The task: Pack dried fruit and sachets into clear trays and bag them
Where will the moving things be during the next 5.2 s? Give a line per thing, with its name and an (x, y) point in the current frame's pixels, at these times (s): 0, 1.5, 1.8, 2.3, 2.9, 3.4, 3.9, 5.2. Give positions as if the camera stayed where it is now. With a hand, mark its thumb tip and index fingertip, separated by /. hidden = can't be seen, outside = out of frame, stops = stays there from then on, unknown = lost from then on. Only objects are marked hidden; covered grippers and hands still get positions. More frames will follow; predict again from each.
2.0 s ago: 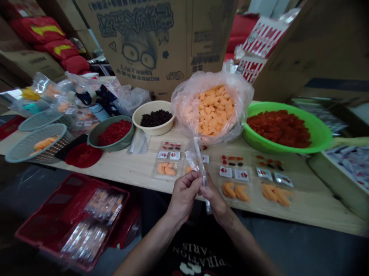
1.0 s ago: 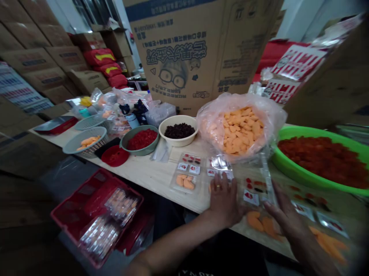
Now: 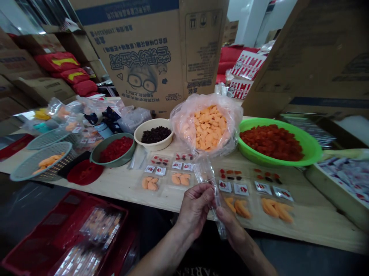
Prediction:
stack of clear plastic lids: (212, 193) hidden (269, 186) (284, 186) (297, 212) (295, 206) outside hidden
left hand: (214, 189)/(213, 190) (234, 200)/(230, 199) (230, 193)/(220, 174) (248, 213)/(248, 199) (305, 203)/(293, 202) (303, 203)/(291, 202) (285, 186)/(274, 187) (250, 233)/(245, 197)

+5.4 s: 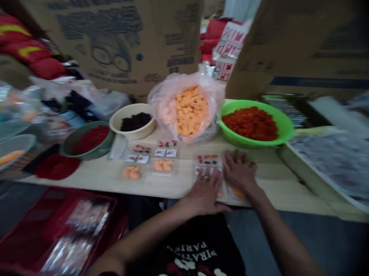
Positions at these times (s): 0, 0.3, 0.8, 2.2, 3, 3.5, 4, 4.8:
clear tray of dried fruit and sachets: (137, 162) (137, 162) (137, 162) (152, 171) (158, 169) stops
clear tray of dried fruit and sachets: (165, 156) (165, 156) (168, 160) (179, 170) (189, 166) stops
left hand: (231, 214)/(223, 176) (155, 184)/(154, 165) (149, 177)/(144, 161) (163, 170)/(161, 158) (120, 150)/(121, 155) (134, 168)/(135, 161) (122, 151)/(125, 153) (111, 182)/(120, 170)
right hand: (228, 163)/(230, 154) (215, 165)/(215, 155) (156, 156)/(154, 146) (168, 166)/(170, 153) (149, 164)/(146, 156) (135, 160)/(132, 151) (127, 157)/(124, 153) (173, 162)/(174, 155)

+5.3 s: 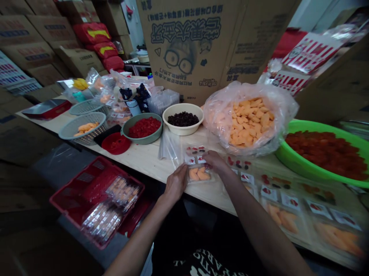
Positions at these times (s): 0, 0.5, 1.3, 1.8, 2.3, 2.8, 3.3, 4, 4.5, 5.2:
clear tray of dried fruit and sachets: (197, 164) (225, 182) (218, 239) (221, 214) (210, 203) (213, 211) (208, 195) (194, 182) (190, 170) (216, 166)
clear plastic bag: (175, 150) (170, 147) (177, 150) (191, 151) (179, 154) (183, 154) (185, 154) (187, 156) (189, 159) (217, 160)
left hand: (180, 178)/(190, 165) (164, 170)/(165, 159) (191, 172)/(202, 161) (183, 188)/(207, 177) (174, 184)/(187, 168) (179, 183)/(190, 166) (185, 189)/(198, 177) (192, 209)/(196, 181) (192, 194)/(186, 174) (212, 187)/(219, 184)
right hand: (203, 158)/(201, 160) (228, 172)/(223, 163) (220, 211)/(200, 186) (222, 193)/(217, 178) (212, 187)/(207, 172) (212, 193)/(198, 180) (211, 179)/(209, 163) (196, 178)/(191, 170) (190, 182)/(186, 180) (243, 190)/(235, 182)

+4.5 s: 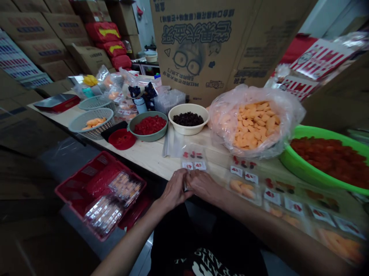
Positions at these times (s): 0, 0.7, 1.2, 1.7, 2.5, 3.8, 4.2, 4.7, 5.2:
clear tray of dried fruit and sachets: (193, 169) (215, 166) (211, 167) (242, 183) (245, 182) stops
clear tray of dried fruit and sachets: (244, 178) (244, 178) (245, 179) (228, 185) (194, 198) (184, 193) (190, 185) (190, 178) (185, 178)
clear plastic bag: (193, 158) (216, 161) (212, 161) (241, 176) (245, 177) stops
left hand: (194, 192)/(190, 172) (215, 186)/(222, 184) (207, 188)/(219, 185) (243, 216)/(252, 190) (182, 165)/(182, 163) (167, 168)/(170, 163) (162, 168)/(173, 157) (169, 171)/(178, 159) (173, 173)/(176, 158)
right hand: (192, 181)/(188, 179) (245, 192)/(237, 183) (255, 178)/(253, 176) unknown

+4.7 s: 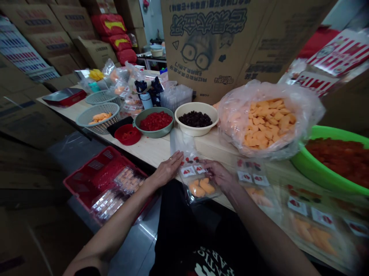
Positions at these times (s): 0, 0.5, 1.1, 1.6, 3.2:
clear tray of dried fruit and sachets: (196, 176) (191, 175) (190, 176) (199, 185) (229, 180)
clear plastic bag: (186, 150) (185, 151) (184, 153) (194, 164) (226, 173)
left hand: (175, 168)/(185, 156) (179, 170)/(182, 155) (176, 152)/(170, 152) (191, 163)/(187, 161) (224, 219)/(239, 206)
right hand: (201, 168)/(197, 163) (194, 166)/(192, 155) (197, 164)/(199, 157) (207, 172)/(206, 163) (241, 240)/(225, 235)

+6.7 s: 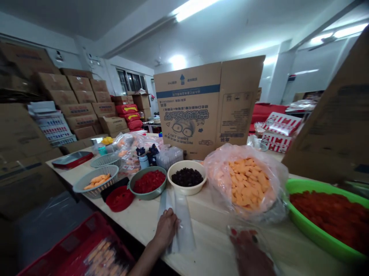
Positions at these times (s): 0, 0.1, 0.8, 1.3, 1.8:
clear tray of dried fruit and sachets: (251, 249) (257, 269) stops
clear plastic bag: (180, 222) (179, 223) (171, 219) (173, 216) (181, 227)
left hand: (177, 221)/(177, 228) (177, 219)/(177, 226) (166, 226)/(171, 223) (167, 213)/(172, 207) (188, 266)/(194, 271)
right hand: (230, 264)/(217, 238) (200, 248)/(191, 224) (176, 230)/(177, 218) (175, 216)/(176, 209) (221, 261)/(215, 244)

